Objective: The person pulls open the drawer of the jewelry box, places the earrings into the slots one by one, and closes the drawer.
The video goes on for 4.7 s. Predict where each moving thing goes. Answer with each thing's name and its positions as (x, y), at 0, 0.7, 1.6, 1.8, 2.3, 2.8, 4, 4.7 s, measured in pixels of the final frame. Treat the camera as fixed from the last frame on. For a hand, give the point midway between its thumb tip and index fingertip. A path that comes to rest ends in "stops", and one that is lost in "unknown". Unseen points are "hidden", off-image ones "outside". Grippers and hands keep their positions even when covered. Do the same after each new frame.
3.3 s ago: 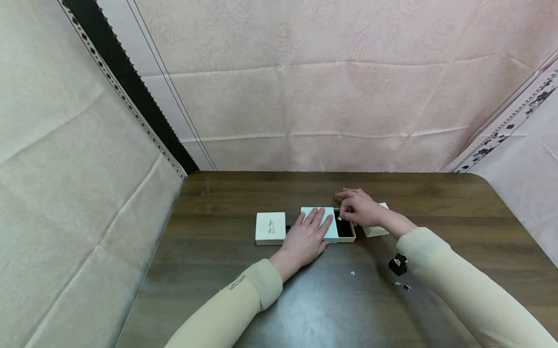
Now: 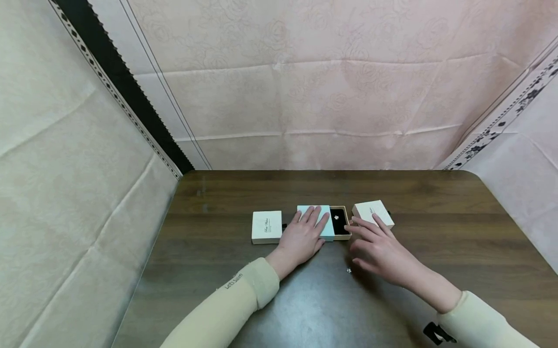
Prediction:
right hand: (352, 258) (343, 267) (343, 270) (343, 271) (345, 270) (346, 270) (352, 273) (348, 261)

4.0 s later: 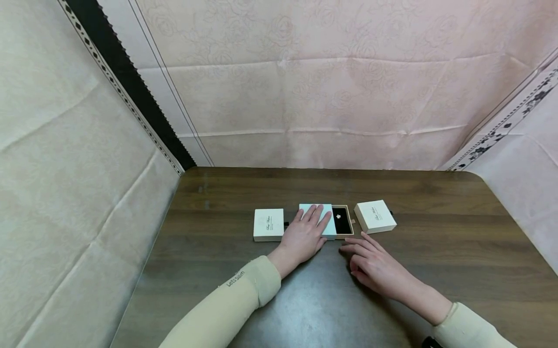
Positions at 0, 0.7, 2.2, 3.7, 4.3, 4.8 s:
small flower stud earring: (351, 273) (349, 260) (341, 225) stops
right hand: (353, 272) (350, 260) (341, 225) stops

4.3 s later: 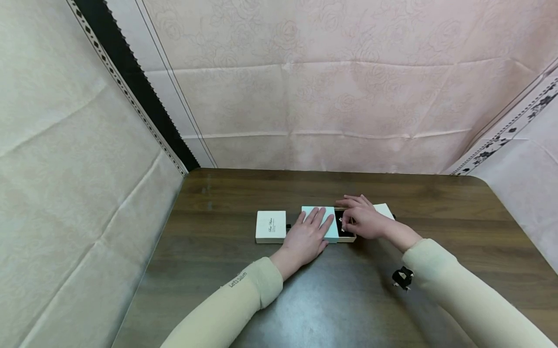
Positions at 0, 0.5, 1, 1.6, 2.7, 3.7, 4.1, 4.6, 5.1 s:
right hand: (342, 228) (345, 226) (343, 227) (350, 219) (355, 226) (350, 224) (346, 224) (339, 224) (345, 223)

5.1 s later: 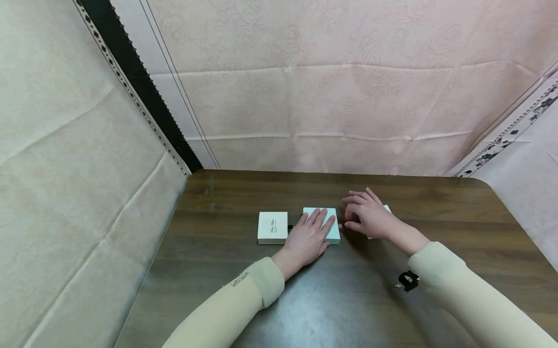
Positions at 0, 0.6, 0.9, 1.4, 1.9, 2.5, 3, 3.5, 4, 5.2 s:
left hand: (330, 230) (331, 231) (332, 232) (334, 239) (338, 247) unknown
right hand: (346, 224) (365, 218) (367, 220) (367, 222) (367, 223) (365, 229) (363, 232) (387, 231) (397, 230) (396, 229)

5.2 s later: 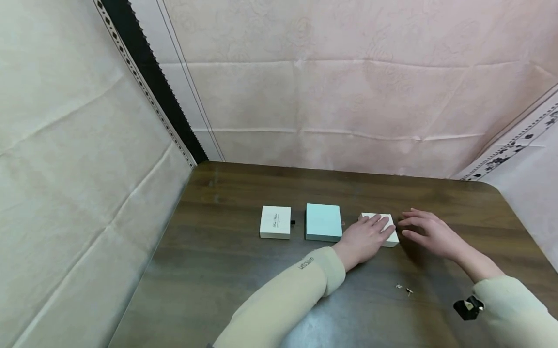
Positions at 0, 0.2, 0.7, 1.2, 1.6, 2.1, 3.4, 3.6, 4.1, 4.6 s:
right hand: (399, 230) (397, 230) (393, 231) (393, 231) (396, 232) (401, 231) (408, 230) stops

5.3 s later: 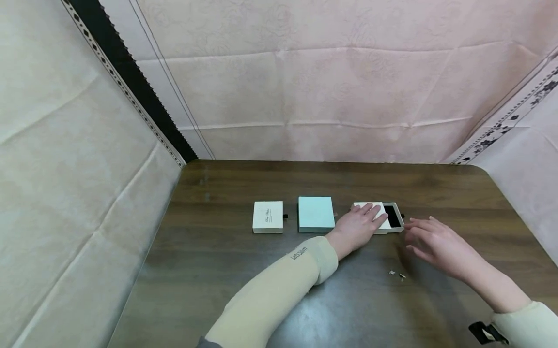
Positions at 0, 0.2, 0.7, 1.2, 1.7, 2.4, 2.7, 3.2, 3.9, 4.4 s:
small silver stud earring: (392, 273) (392, 273) (392, 273) (390, 271) (388, 270) (398, 247) (400, 235) (398, 215) (389, 214) (389, 215)
right hand: (400, 243) (401, 254) (394, 273) (389, 271) (387, 271) (397, 248) (401, 236) (398, 217) (390, 213) (388, 214)

